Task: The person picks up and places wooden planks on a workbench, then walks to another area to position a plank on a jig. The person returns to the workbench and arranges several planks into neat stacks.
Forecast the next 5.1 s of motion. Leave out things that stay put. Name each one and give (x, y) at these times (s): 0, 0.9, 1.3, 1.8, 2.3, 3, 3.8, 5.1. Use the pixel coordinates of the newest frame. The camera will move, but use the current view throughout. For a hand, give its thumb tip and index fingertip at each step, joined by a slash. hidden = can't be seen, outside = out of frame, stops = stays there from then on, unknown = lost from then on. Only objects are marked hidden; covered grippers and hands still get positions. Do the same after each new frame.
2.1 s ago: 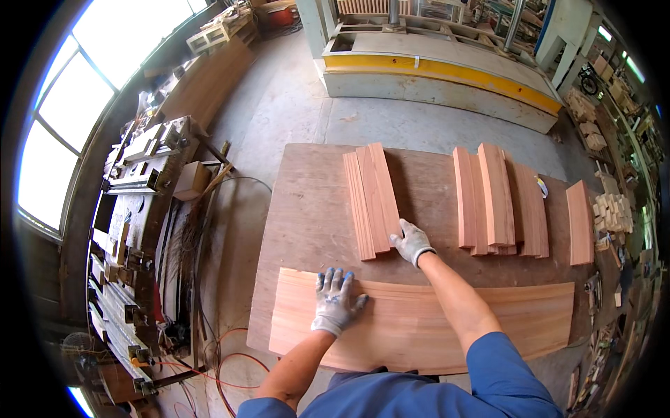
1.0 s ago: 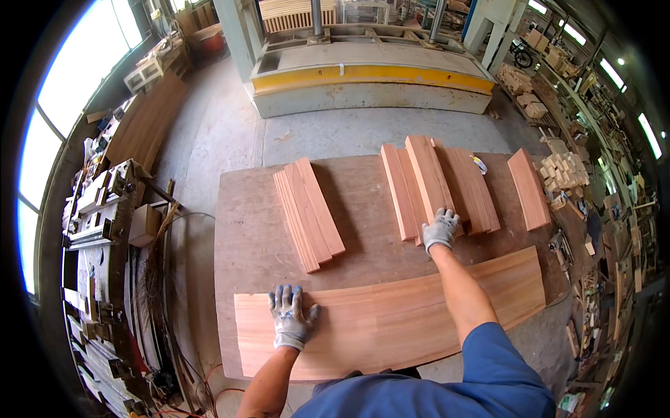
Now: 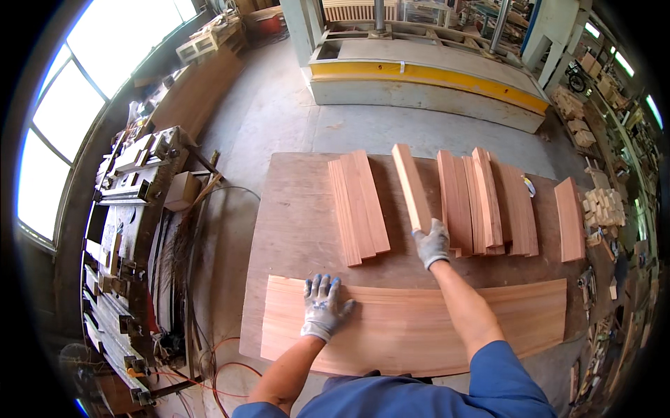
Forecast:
reddish wooden plank: (412, 188) (379, 201) stops
reddish wooden plank: (448, 196) (450, 196) (438, 194) (396, 196) (391, 202) stops
reddish wooden plank: (462, 204) (462, 204) (462, 204) (462, 204) (462, 204) (462, 204) (402, 197) (398, 195)
right hand: (416, 229)/(430, 224) (444, 241)/(456, 223) (423, 247)/(437, 229) (405, 242)/(419, 225) (389, 258)/(412, 224) (403, 246)/(421, 218) (406, 233)/(421, 223) (393, 259)/(411, 220)

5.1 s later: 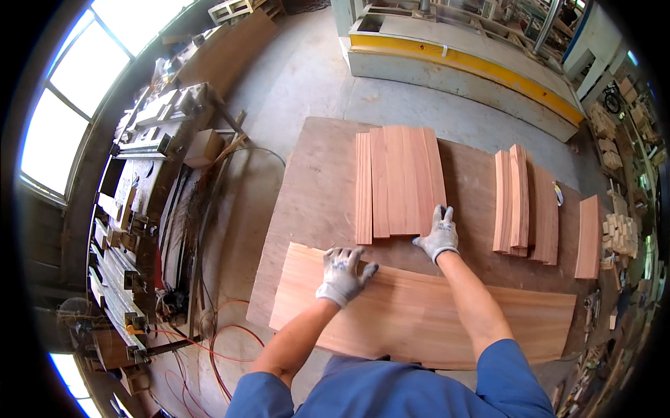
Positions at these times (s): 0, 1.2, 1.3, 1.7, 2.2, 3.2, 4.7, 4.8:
striped wooden plank: (363, 188) (365, 175) stops
left hand: (370, 271)/(361, 246) (364, 239)/(352, 201) (365, 239)/(353, 200) (363, 253)/(347, 229) (358, 257)/(346, 243) stops
right hand: (417, 241)/(442, 205) (410, 241)/(435, 208) (411, 242)/(434, 207) (424, 234)/(445, 218) (433, 229)/(444, 225) (426, 234)/(443, 215) (422, 240)/(440, 209) (420, 240)/(438, 209)

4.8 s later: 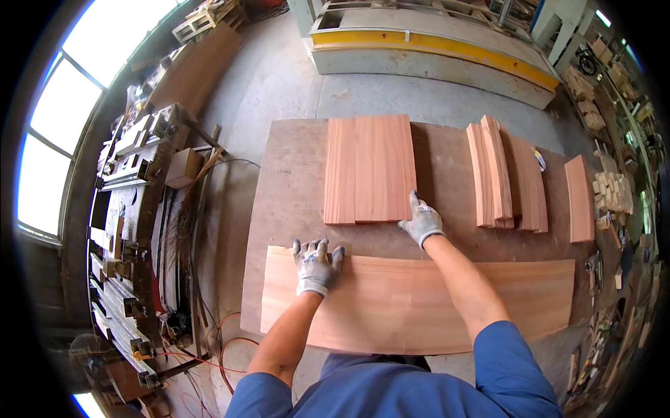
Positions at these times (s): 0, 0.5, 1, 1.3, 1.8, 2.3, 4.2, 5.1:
left hand: (339, 249)/(326, 241) (344, 243)/(326, 226) (360, 297)/(351, 263) (371, 317)/(364, 284) (381, 335)/(372, 303) unknown
right hand: (401, 225)/(415, 191) (423, 326)/(452, 307) (412, 343)/(449, 320) (413, 344)/(446, 318) (454, 334)/(478, 307) (485, 331)/(518, 306) (375, 409)/(367, 410) (392, 402)/(381, 403)

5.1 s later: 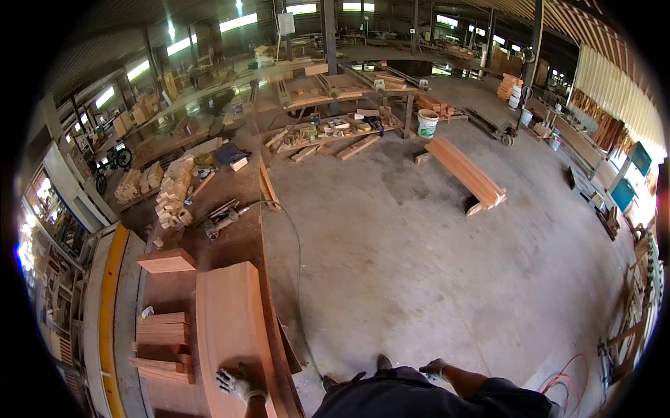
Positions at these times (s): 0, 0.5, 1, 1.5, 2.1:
left hand: (239, 366)/(220, 369) (252, 365)/(229, 362) (249, 367)/(228, 364) (244, 352)/(225, 350) (240, 350)/(219, 346)
right hand: (417, 369)/(426, 373) (400, 360)/(407, 366) (405, 365)/(413, 370) (404, 363)/(412, 368) (403, 369)/(411, 371)

